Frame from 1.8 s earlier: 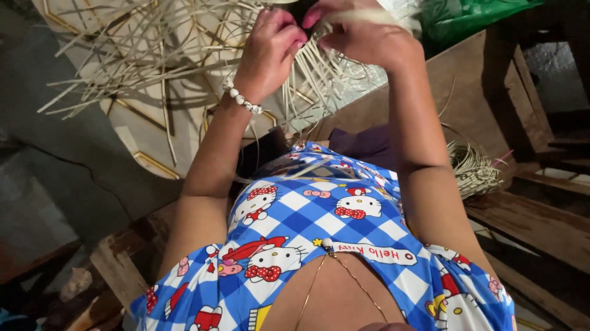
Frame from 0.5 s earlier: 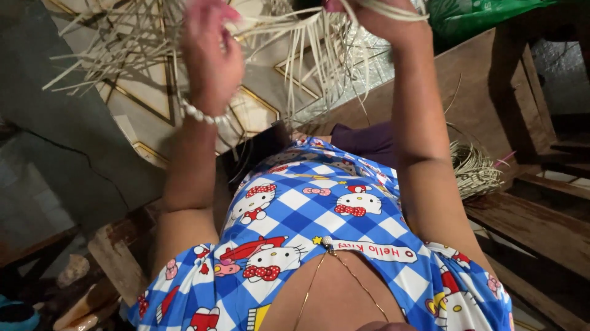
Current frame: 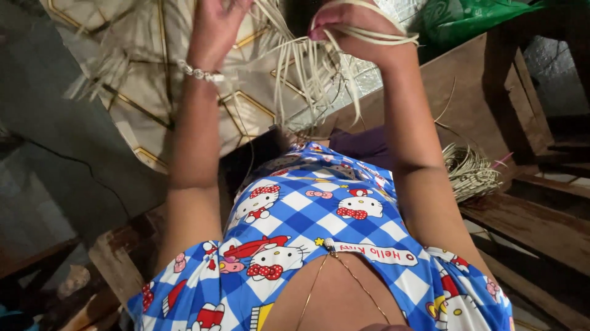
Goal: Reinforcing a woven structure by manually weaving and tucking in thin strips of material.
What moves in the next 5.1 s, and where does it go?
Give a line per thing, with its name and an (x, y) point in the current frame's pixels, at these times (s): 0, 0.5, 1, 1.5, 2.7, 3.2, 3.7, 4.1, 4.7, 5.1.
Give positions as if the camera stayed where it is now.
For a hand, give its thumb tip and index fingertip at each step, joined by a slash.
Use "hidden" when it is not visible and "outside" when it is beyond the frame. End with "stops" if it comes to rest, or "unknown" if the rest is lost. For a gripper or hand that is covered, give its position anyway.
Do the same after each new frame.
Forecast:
partly woven straw basket with long loose strips: (309, 32) (297, 24) (299, 6) (313, 13) (309, 28) (311, 25) (295, 28) (297, 28) (308, 26) (310, 28)
right hand: (316, 34)/(312, 36) (297, 10)/(292, 15) (298, 8)/(301, 15) (278, 41)/(274, 50) (303, 65)/(310, 82) (303, 58)/(318, 69) (295, 27)/(295, 31) (297, 40)/(298, 28) (305, 5)/(310, 20) (324, 18)/(316, 14)

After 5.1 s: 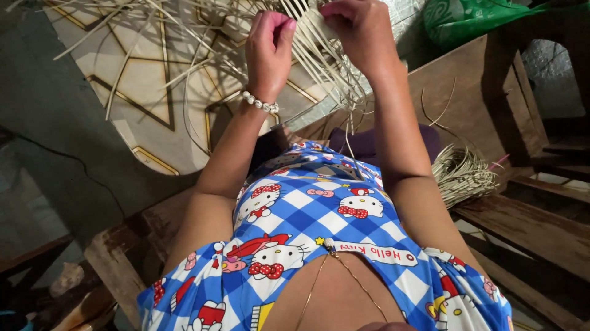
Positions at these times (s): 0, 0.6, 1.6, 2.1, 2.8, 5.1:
partly woven straw basket with long loose strips: (315, 29) (314, 34) (326, 31) (333, 27) (305, 25) (298, 26)
left hand: (292, 22)/(288, 26) (297, 29)/(289, 37) (321, 19)/(313, 34) (320, 19)/(319, 17) (302, 37)/(270, 25) unknown
right hand: (329, 19)/(322, 15) (329, 19)/(321, 9) (344, 0)/(328, 0) (309, 83)/(303, 92) (308, 23)/(307, 20) (305, 27)/(305, 29)

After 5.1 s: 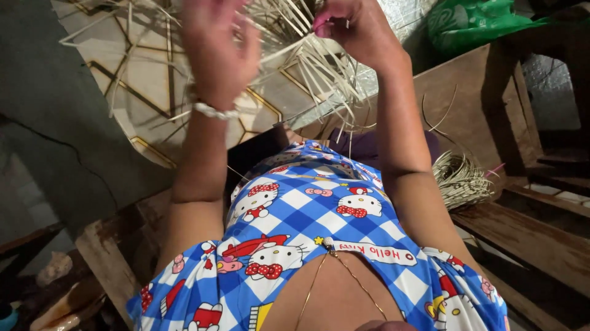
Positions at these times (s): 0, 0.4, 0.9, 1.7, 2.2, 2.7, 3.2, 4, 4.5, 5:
partly woven straw basket with long loose strips: (309, 28) (316, 30) (333, 33) (335, 40) (349, 35) (353, 37) (350, 36) (354, 31) stops
right hand: (316, 29)/(315, 31) (315, 33)/(315, 28) (351, 57)/(353, 58) (350, 60)/(355, 59) (345, 53)/(347, 73) (339, 63)/(343, 72) (342, 63)/(342, 66) (359, 53)/(356, 60) (353, 59)/(352, 71) (363, 45)/(361, 55)

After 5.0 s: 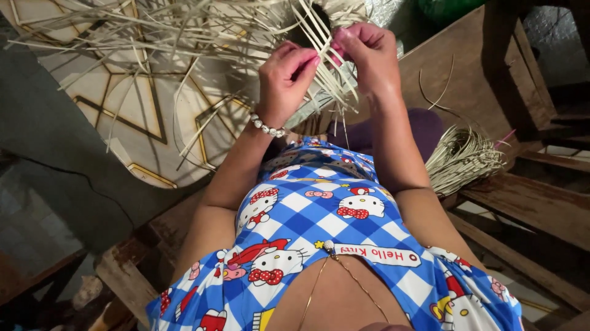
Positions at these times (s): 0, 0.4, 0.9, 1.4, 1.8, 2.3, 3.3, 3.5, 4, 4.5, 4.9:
partly woven straw basket with long loose strips: (324, 20) (325, 22) (309, 20) (311, 14) outside outside (323, 11) (320, 13) (312, 21) (314, 24) (318, 21)
left hand: (317, 60)/(316, 56) (315, 57)/(314, 55) (302, 51)/(302, 45) (283, 14)/(286, 15) (323, 37)/(323, 38) (327, 33)/(325, 36) (321, 31)/(319, 28) (315, 35)/(312, 31) (309, 46)/(311, 43) (320, 56)/(315, 58) (320, 60)/(317, 63)
right hand: (337, 34)/(337, 45) (336, 43)/(339, 39) outside/(294, 12) outside (324, 22)/(324, 17) (345, 15)/(340, 20) (325, 19)/(319, 14) (312, 14)/(315, 19) (308, 30)/(305, 29) (302, 40)/(308, 39) (308, 42)/(308, 44)

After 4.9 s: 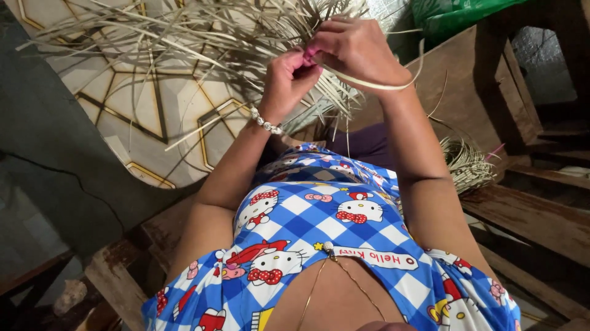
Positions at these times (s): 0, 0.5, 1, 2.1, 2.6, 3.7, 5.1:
partly woven straw basket with long loose strips: (323, 32) (337, 36) (340, 40) (335, 37) (331, 35) (311, 44) (311, 44)
left hand: (322, 69)/(320, 72) (321, 71)/(324, 70) (324, 65)/(325, 64) (298, 64)/(311, 68) (314, 68)/(316, 65) stops
right hand: (312, 51)/(313, 53) (329, 90)/(331, 87) (382, 68)/(387, 73) (327, 78)/(329, 81) (317, 81)/(319, 80) (303, 48)/(299, 49) (299, 50)/(303, 50)

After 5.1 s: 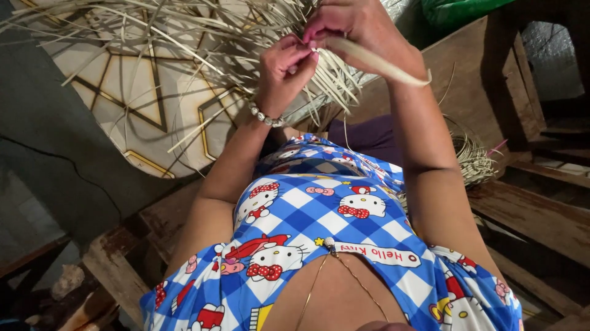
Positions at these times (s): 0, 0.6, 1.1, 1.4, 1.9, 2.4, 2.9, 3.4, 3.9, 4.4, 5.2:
partly woven straw basket with long loose strips: (318, 32) (326, 29) (338, 33) (334, 31) (330, 28) (318, 29) (324, 30) (312, 36) (312, 39) (311, 36) (311, 29)
left hand: (317, 55)/(321, 52) (316, 58)/(318, 68) (325, 59)/(330, 64) (314, 64)/(321, 56) (314, 59)/(316, 58) (303, 54)/(301, 53) (305, 57)/(305, 53) (320, 61)/(311, 61) (316, 56)/(312, 61) (309, 57)/(310, 57) (316, 35)/(310, 34)
right hand: (306, 38)/(309, 38) (325, 70)/(325, 74) (347, 69)/(346, 70) (325, 76)/(328, 79) (318, 83)/(317, 75) (334, 45)/(326, 30) (309, 73)/(320, 72) (301, 34)/(301, 39) (311, 28)/(301, 28) (310, 50)/(317, 46) (326, 54)/(334, 52)

